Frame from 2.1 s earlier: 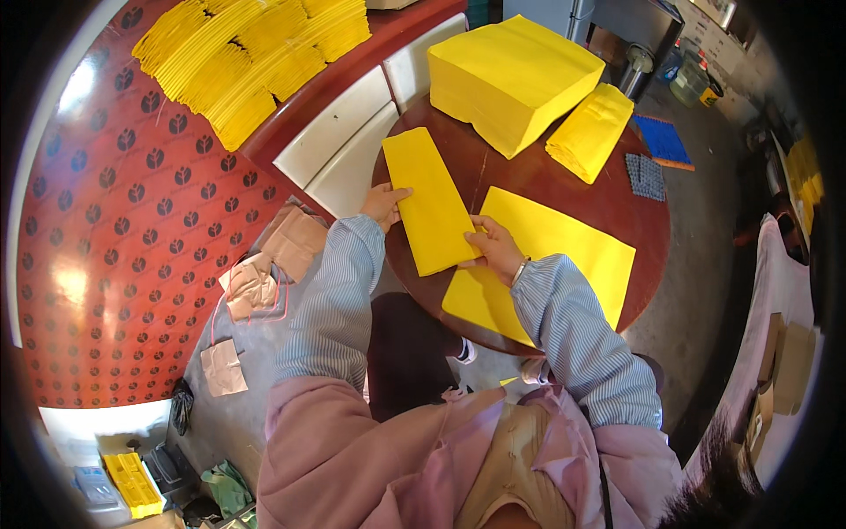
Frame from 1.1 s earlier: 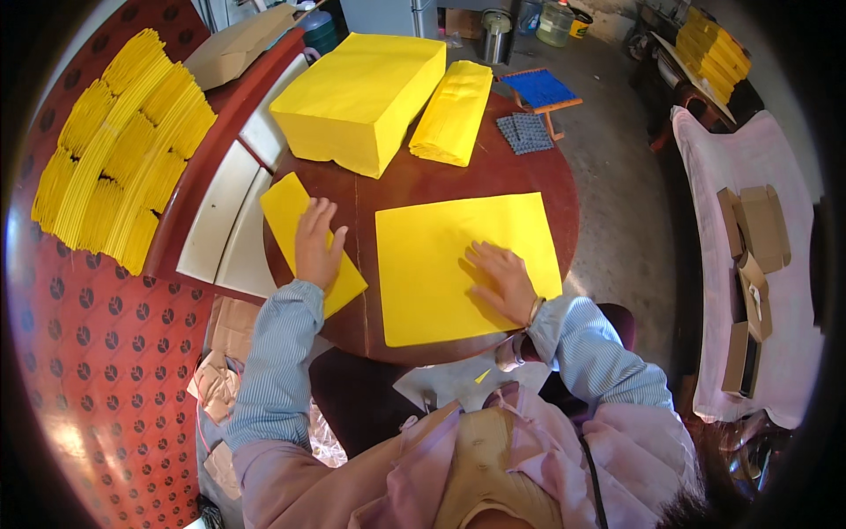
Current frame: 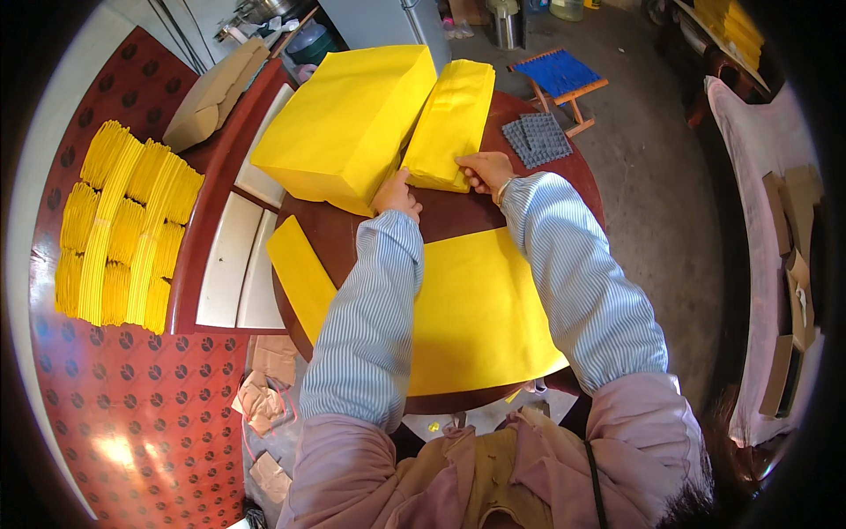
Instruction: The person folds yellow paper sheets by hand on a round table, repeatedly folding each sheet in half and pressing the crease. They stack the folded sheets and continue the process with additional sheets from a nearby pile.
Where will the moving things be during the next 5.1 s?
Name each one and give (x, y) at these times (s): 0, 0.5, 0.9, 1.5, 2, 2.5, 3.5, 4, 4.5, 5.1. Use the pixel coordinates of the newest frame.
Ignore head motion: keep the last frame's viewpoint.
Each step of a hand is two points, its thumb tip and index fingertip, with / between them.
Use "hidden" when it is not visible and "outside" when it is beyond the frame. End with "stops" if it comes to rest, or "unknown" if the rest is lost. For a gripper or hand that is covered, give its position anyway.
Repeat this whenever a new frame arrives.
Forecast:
folded yellow paper: (451, 123) (463, 180) (479, 309) (455, 337) (474, 314) (475, 312) (470, 311) (484, 307) (467, 319) (310, 312)
left hand: (404, 168)/(406, 177) (437, 250)/(448, 244) (443, 287)/(465, 277) (421, 316)/(445, 298) (399, 311)/(372, 289) (464, 297)/(456, 261) (438, 289)/(413, 251) (437, 281)/(410, 245) (436, 342)/(439, 340) (294, 284)/(299, 261)
right hand: (455, 157)/(459, 168) (501, 189)/(477, 198) (495, 327)/(482, 305) (493, 346)/(479, 339) (490, 292)/(493, 285) (471, 319)/(481, 279) unknown

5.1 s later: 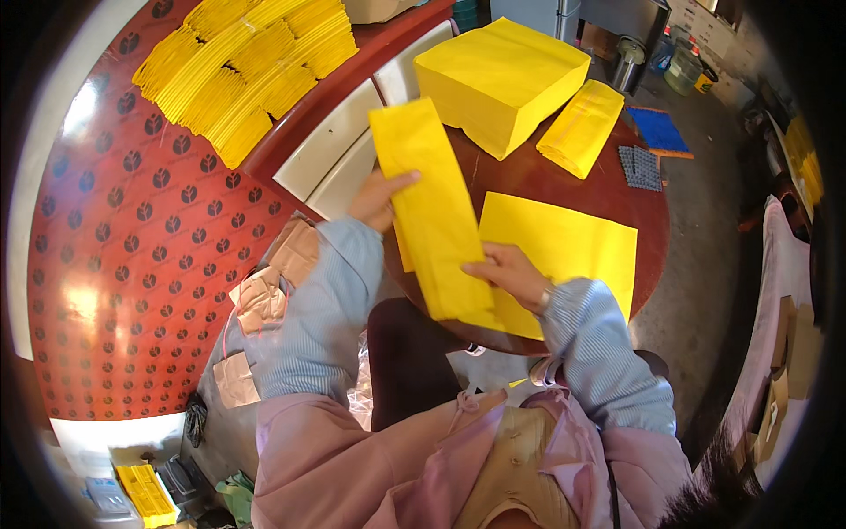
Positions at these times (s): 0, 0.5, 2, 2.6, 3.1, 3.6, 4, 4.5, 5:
left hand: (418, 177)/(424, 162) (401, 171)/(398, 165) (397, 156)/(372, 143) (440, 176)/(422, 150) (433, 164)/(413, 139) (435, 167)/(422, 135) (438, 182)/(426, 149) (447, 246)/(440, 207) (439, 251)/(440, 207)
right hand: (464, 267)/(460, 264) (434, 232)/(444, 232) (436, 231)/(457, 243) (458, 250)/(467, 232) (431, 278)/(426, 235) (426, 276)/(424, 234) (436, 273)/(435, 231) (640, 182)/(647, 163) (643, 173)/(648, 165)

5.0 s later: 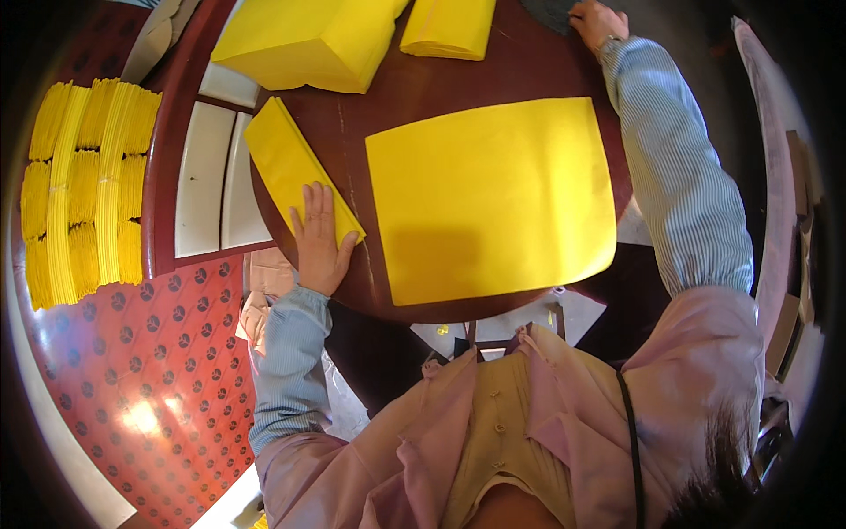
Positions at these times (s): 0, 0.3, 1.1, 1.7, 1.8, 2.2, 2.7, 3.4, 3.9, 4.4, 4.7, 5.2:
thin stack of flat yellow sheets: (492, 198) (499, 195) (481, 162) (481, 164) (482, 167) (476, 168) (473, 171) (488, 154) stops
left hand: (354, 229)/(327, 185) (459, 253)/(437, 202) (463, 199)/(448, 154) (518, 232)/(532, 211) (527, 241)/(544, 225) (402, 214)/(400, 199) (387, 227)/(387, 212) (533, 238)/(547, 223) (549, 231)/(544, 221) (547, 237)/(547, 227) (551, 231)/(544, 221) (552, 239)/(548, 225)
right hand: (571, 17)/(573, 5) (579, 53)/(579, 31) (584, 237)/(579, 211) (588, 245)/(579, 236) (586, 250)/(578, 242) (583, 252)/(581, 248) (577, 250)/(575, 245) (582, 240)/(578, 231) stops

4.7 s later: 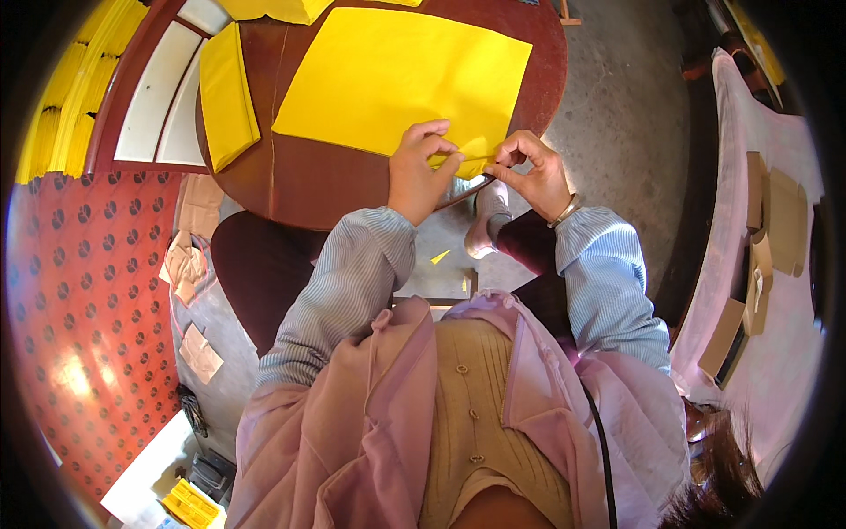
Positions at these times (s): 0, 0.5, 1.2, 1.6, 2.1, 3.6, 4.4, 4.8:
left hand: (459, 159)/(453, 149) (459, 166)/(456, 152) (455, 165)/(456, 154) (459, 172)/(459, 154) (464, 169)/(460, 159) (450, 160)/(445, 154) (446, 168)/(442, 163) (444, 169)/(443, 163)
right hand: (488, 169)/(492, 157) (490, 168)/(493, 158) (492, 167)/(494, 158) (491, 166)/(493, 156) (491, 167)/(494, 156) (488, 189)/(480, 172) (482, 194)/(475, 183) (477, 183)/(480, 175)

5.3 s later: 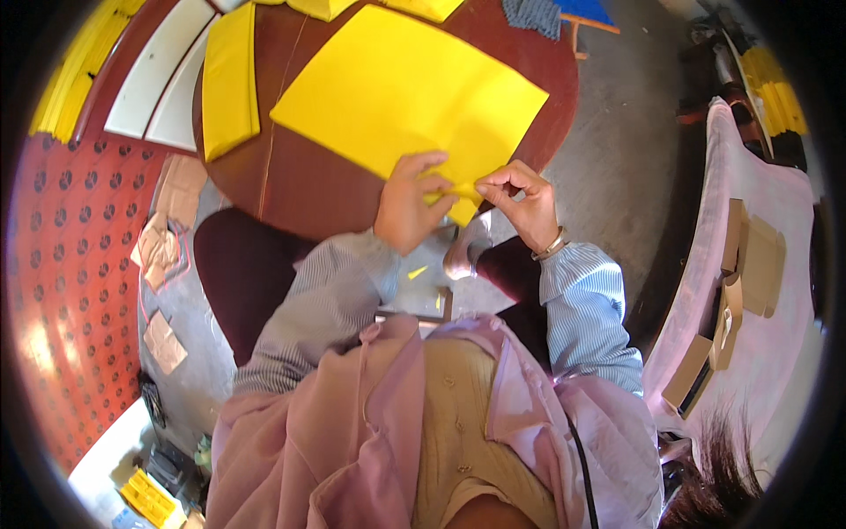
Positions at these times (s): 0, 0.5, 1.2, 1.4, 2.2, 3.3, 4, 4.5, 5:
left hand: (449, 200)/(446, 188) (453, 211)/(455, 202) (449, 187)/(444, 175) (448, 184)/(444, 171) (444, 196)/(445, 166) (445, 188)/(445, 173) (446, 191)/(452, 171) (449, 181)/(449, 165) (451, 185)/(453, 172)
right hand: (484, 184)/(488, 180) (534, 21)/(543, 15) (482, 224)/(479, 209) (475, 220)/(469, 206) (473, 204)/(477, 196) stops

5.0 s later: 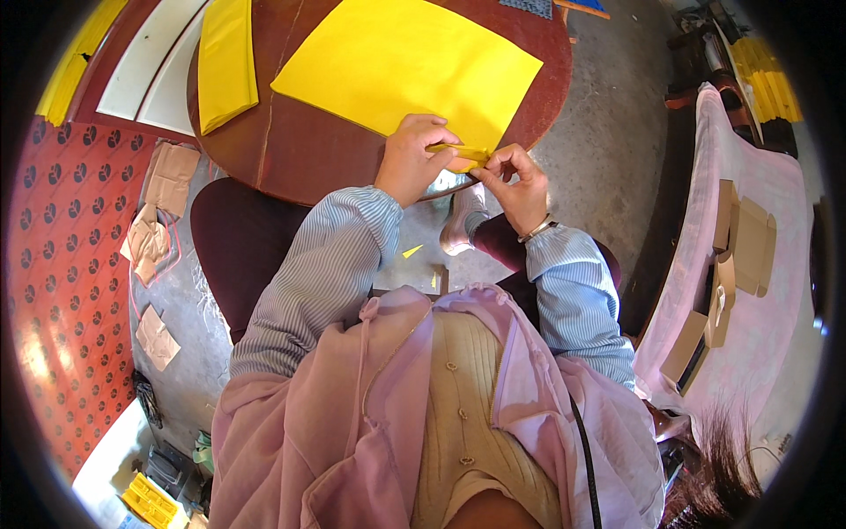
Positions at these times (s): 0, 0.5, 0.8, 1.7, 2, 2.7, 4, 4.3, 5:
left hand: (452, 153)/(453, 141) (447, 147)/(447, 137) (447, 148)/(448, 138) (455, 152)/(451, 141) (452, 149)/(449, 140) (454, 153)/(451, 142) (446, 165)/(450, 143) stops
right hand: (476, 171)/(480, 162) (476, 175)/(479, 167) (475, 178)/(477, 168) (476, 173)/(480, 165) (477, 173)/(479, 164) (477, 175)/(481, 166) (481, 179)/(478, 156) (487, 176)/(480, 153) (490, 171)/(479, 137)

